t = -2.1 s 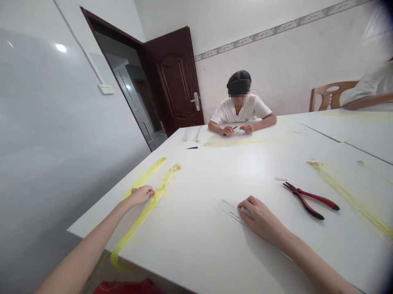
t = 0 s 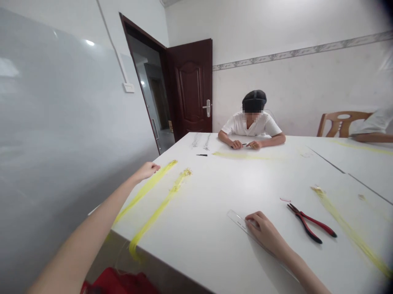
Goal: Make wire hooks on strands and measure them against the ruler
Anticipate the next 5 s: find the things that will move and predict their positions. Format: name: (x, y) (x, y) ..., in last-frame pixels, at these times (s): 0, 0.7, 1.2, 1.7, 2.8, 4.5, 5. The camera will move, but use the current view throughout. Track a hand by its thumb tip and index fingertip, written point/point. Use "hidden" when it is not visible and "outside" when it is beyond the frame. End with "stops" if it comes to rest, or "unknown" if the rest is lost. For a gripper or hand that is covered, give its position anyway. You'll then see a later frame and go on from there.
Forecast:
yellow strand with wire hook: (160, 167) (136, 86) (198, 115) (236, 222) (341, 278) hidden hidden
left hand: (161, 168)/(160, 168) (133, 82)/(134, 87) (195, 114)/(192, 119) (235, 221)/(233, 223) (337, 264)/(329, 274) unknown
right hand: (248, 221)/(246, 222) (247, 223)/(247, 220) (247, 220)/(248, 213) (250, 217)/(250, 211) (353, 285)/(355, 292) outside unknown

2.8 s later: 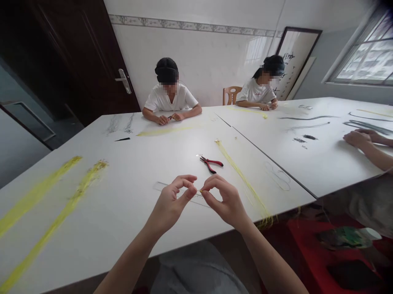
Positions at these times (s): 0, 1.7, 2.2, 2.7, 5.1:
yellow strand with wire hook: (199, 192) hidden hidden (222, 212) (220, 200)
right hand: (204, 192)/(205, 196) (229, 247)/(230, 252) unknown

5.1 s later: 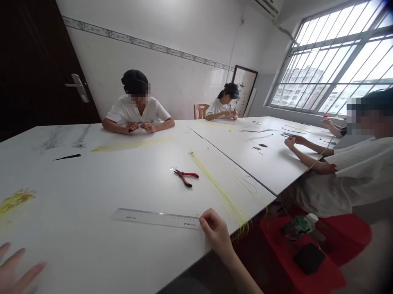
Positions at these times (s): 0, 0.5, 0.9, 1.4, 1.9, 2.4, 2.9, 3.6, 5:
yellow strand with wire hook: (199, 216) (203, 218) (196, 235) (197, 244) (191, 254) (192, 258) (193, 249) (195, 252) hidden
right hand: (201, 217)/(202, 224) (203, 221)/(205, 227) (198, 238)/(199, 248) (199, 250)/(199, 261) (200, 253)/(194, 260) (194, 258)/(194, 267) (195, 252)/(195, 261) (198, 254)/(195, 258) (197, 255)/(198, 268)

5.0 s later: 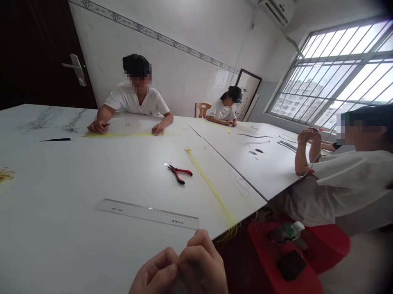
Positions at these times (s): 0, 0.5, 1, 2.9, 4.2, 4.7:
right hand: (181, 255)/(181, 269) (180, 257)/(176, 265) (178, 255)/(173, 262) unknown

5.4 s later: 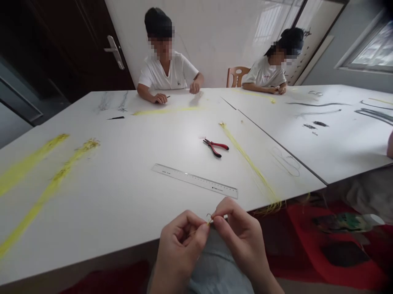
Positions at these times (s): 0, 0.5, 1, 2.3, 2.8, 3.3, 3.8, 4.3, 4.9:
yellow strand with wire hook: (209, 219) (215, 219) (212, 218) (161, 139) (160, 147) (164, 149) (165, 150) (168, 152) (168, 154)
red and black pliers: (214, 146) (214, 146) (214, 146) (211, 144) (211, 146) (209, 148) (196, 153) (189, 160) (188, 160)
left hand: (209, 222)/(201, 237) (213, 222)/(208, 234) (212, 219)/(207, 234) (162, 143)/(161, 148) (157, 148)/(158, 154) (160, 153)/(162, 159) (163, 154)/(163, 158) (165, 155)/(166, 159) (166, 157)/(167, 159)
right hand: (216, 217)/(215, 224) (219, 215)/(222, 225) (216, 218)/(220, 227) (207, 144)/(210, 141) (209, 152)/(215, 144) (210, 150)/(212, 148) (192, 162)/(190, 151) (190, 167)/(185, 157) (189, 168)/(183, 157)

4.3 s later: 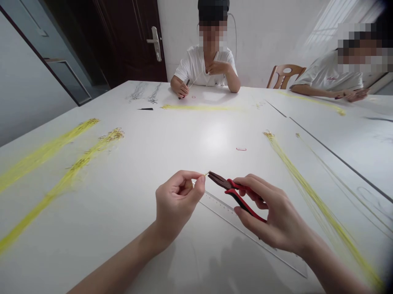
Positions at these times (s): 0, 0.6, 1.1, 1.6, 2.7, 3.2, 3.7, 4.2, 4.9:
yellow strand with wire hook: (206, 175) (207, 179) (217, 189) (227, 201) (217, 187) (213, 184) (214, 183) stops
red and black pliers: (233, 189) (232, 191) (247, 188) (250, 190) (246, 188) (271, 160) (235, 197) (232, 194) (232, 191)
left hand: (201, 179)/(201, 185) (202, 183)/(204, 188) (207, 193)/(212, 194) (215, 203)/(223, 205) (217, 191)/(213, 204) (210, 186)/(210, 200) (212, 185)/(213, 197) (212, 188)/(216, 198) (212, 185)/(211, 198)
right hand: (239, 208)/(232, 189) (236, 209)/(229, 188) (241, 200)/(237, 187) (230, 199)/(236, 191) (241, 200)/(237, 184) (262, 162)/(265, 157) (236, 203)/(227, 186) (235, 202)/(226, 183) (233, 199)/(224, 184)

